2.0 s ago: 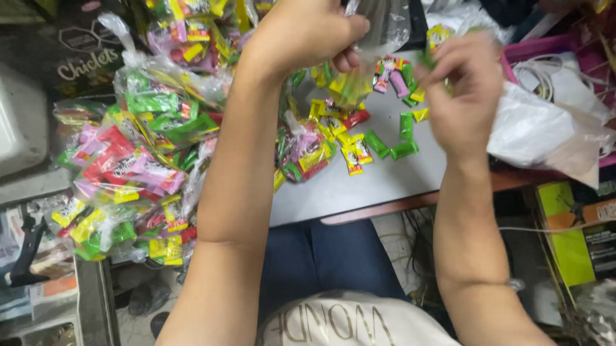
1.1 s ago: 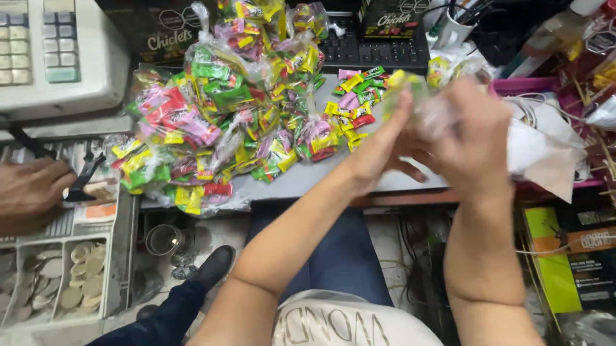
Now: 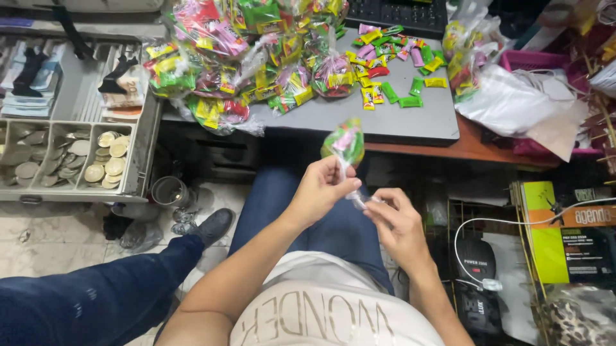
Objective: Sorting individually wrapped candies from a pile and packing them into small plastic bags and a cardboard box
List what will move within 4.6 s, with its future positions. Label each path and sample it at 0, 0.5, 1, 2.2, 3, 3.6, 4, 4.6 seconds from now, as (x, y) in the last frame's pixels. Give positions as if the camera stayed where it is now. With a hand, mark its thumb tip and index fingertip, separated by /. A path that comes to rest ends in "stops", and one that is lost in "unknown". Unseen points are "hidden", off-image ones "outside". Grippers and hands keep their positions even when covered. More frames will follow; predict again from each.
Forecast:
small clear bag of mixed candies: (344, 146) (360, 211) (352, 213) (354, 225) outside outside stops
left hand: (361, 185)/(355, 175) (363, 187)/(375, 184) (352, 189)/(362, 186) (378, 204)/(371, 207) (373, 68)/(367, 59) (342, 77)/(332, 66) (382, 88)/(382, 65) (443, 57)/(439, 18)
right hand: (366, 210)/(363, 205) (375, 188)/(368, 192) (361, 191)/(376, 183) (396, 173)/(398, 176) outside (356, 54)/(353, 50) (387, 68)/(402, 33) (404, 70)/(398, 63)

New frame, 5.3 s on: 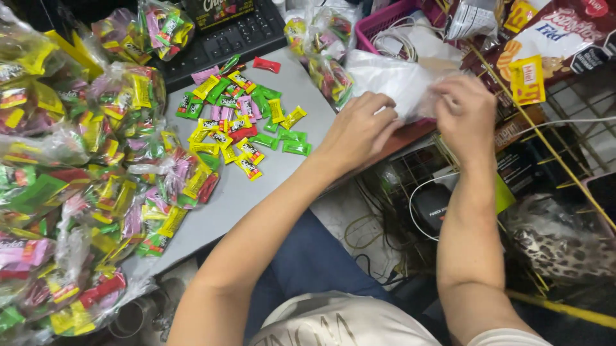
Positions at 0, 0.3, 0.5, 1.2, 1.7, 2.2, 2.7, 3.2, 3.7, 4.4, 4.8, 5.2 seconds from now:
clear plastic bag: (404, 86) (404, 86) (404, 86) (404, 86) (404, 93) (438, 111) (224, 132) (197, 81) (203, 79) (174, 98) (182, 75) (158, 93)
left hand: (401, 123)/(390, 121) (396, 128)/(388, 99) (396, 127)/(387, 97) (392, 132)/(383, 107) (395, 129)/(418, 97) (351, 85)/(359, 66) (207, 76)/(192, 59) (191, 85)/(162, 61) (147, 73)/(129, 52) (207, 74)/(184, 64) (186, 71)/(163, 59) (167, 73)/(159, 59)
right hand: (444, 99)/(430, 90) (421, 109)/(404, 99) (416, 103)/(404, 101) (403, 101)/(397, 95) (428, 73)/(419, 71) (486, 90)/(489, 74) (247, 116)/(238, 71) (253, 24)/(256, 26) (270, 25)/(270, 22) (196, 101)/(204, 72) (234, 56)/(242, 44) (214, 85)/(228, 62)

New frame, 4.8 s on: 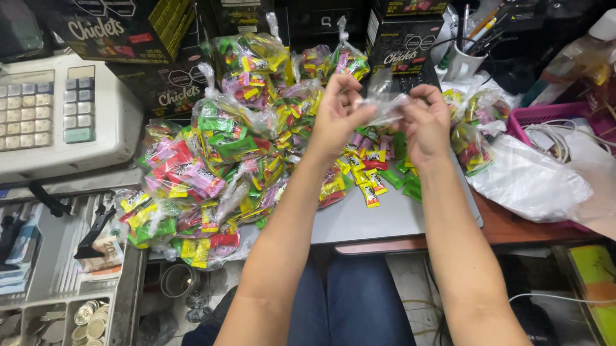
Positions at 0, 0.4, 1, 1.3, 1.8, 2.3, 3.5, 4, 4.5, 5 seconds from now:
clear plastic bag: (383, 104) (368, 110) (318, 89) (316, 77) (331, 80) (345, 95) (370, 128) (371, 128) (349, 102) (346, 105)
knotted clear bag of mixed candies: (332, 185) (332, 185) (332, 185) (333, 181) (446, 89) (443, 84) stops
red wrapped candy: (412, 118) (412, 118) (412, 118) (412, 118) (412, 118) hidden (403, 114) (388, 97) hidden hidden
left hand: (369, 102)/(357, 88) (349, 99)/(352, 87) (305, 89)/(317, 89) (296, 89)/(319, 78) (318, 83)/(317, 52) (346, 101)/(341, 64) (357, 126)/(378, 105) (361, 114)/(378, 104) (333, 96)/(342, 67) (330, 94)/(341, 77)
right hand: (400, 103)/(411, 96) (383, 119)/(403, 106) (340, 190)/(329, 165) (345, 179)/(348, 174) (460, 84)/(460, 77) (396, 123)/(380, 120) (408, 119)/(415, 113) (385, 108)/(402, 111) (365, 114)/(355, 98) (377, 97)/(379, 90)

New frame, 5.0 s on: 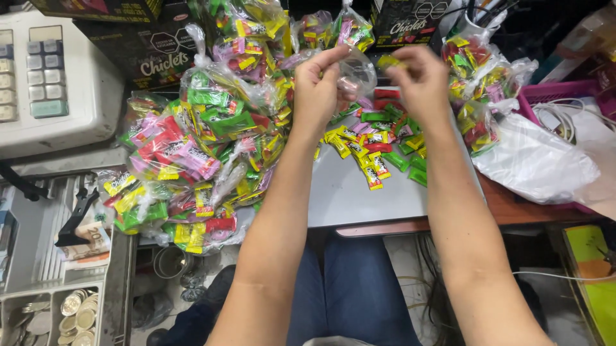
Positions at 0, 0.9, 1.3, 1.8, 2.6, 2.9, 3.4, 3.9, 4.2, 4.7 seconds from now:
clear plastic bag: (353, 79) (360, 70) (360, 88) (344, 57) (372, 84) (370, 72) (364, 73) (375, 76) (368, 67) (370, 79)
left hand: (337, 66)/(350, 47) (352, 70)/(353, 33) (361, 82)/(368, 49) (337, 57)/(331, 16) (375, 91)/(370, 46) (373, 81)/(366, 36) (359, 80)/(356, 33) (379, 86)/(373, 38) (368, 75)/(357, 28) (380, 89)/(375, 41)
right hand: (387, 71)/(389, 63) (368, 100)/(374, 93) (373, 80)/(369, 84) (341, 120)/(335, 107) (400, 65)/(403, 58) (375, 87)/(374, 74) (407, 61)/(414, 55) (396, 91)/(384, 75) (386, 96)/(389, 84) (391, 69)/(402, 55)

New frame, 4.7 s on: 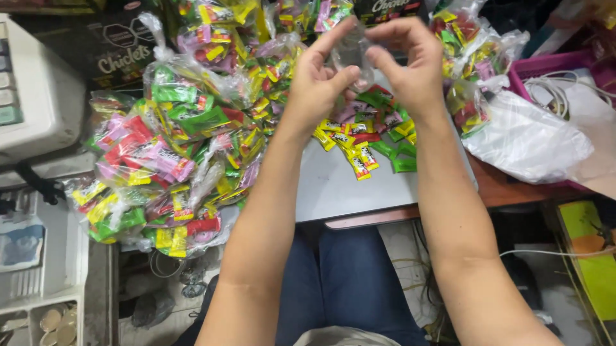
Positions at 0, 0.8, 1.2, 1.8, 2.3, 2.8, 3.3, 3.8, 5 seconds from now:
clear plastic bag: (350, 62) (362, 58) (361, 60) (360, 63) (364, 75) (363, 78) (356, 66) (361, 77) (344, 69)
yellow wrapped candy: hidden (420, 134) (420, 134) (411, 129) (417, 89) hidden hidden hidden hidden
green wrapped candy: hidden (410, 151) (410, 151) (410, 151) (410, 151) (410, 151) (408, 153) (377, 61) hidden
left hand: (361, 72)/(352, 19) (366, 76)/(355, 18) (365, 80)/(356, 20) (364, 78)/(358, 22) (366, 83)/(368, 34) (366, 84)/(371, 37) (356, 70)/(356, 23) (360, 72)/(371, 34) (335, 62)/(347, 20)
right hand: (371, 49)/(382, 33) (424, 24)/(456, 34) (412, 75)/(420, 53) (408, 131)/(414, 118) (422, 102)/(444, 98) (395, 89)/(401, 75) (404, 160)/(414, 149) (381, 65)/(398, 70) (360, 68)/(359, 59)

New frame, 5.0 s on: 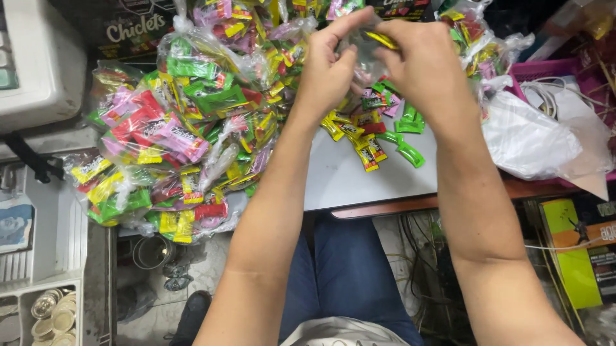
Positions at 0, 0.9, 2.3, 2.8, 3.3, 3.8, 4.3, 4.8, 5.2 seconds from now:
clear plastic bag: (364, 58) (359, 44) (379, 53) (374, 49) (379, 50) (376, 52) (377, 51) (368, 46) (369, 49)
green wrapped candy: (409, 126) (411, 106) (426, 23) hidden hidden hidden hidden hidden hidden
green wrapped candy: hidden hidden (441, 125) (438, 110) (435, 99) hidden hidden hidden hidden
green wrapped candy: (411, 155) (411, 155) (411, 155) (411, 155) (411, 155) (411, 155) (427, 100) hidden hidden
left hand: (355, 50)/(372, 7) (355, 40)/outside (365, 53)/(378, 7) (363, 51)/(375, 7) (365, 53)/(378, 8) (362, 53)/(373, 9) stops
right hand: (382, 57)/(382, 48) (419, 107)/(420, 103) (420, 29)/(417, 25) (428, 106)/(422, 78) (444, 89)/(426, 82) (422, 66)/(424, 43) (423, 113)/(439, 107) (395, 86)/(388, 71) (402, 99)/(395, 88)

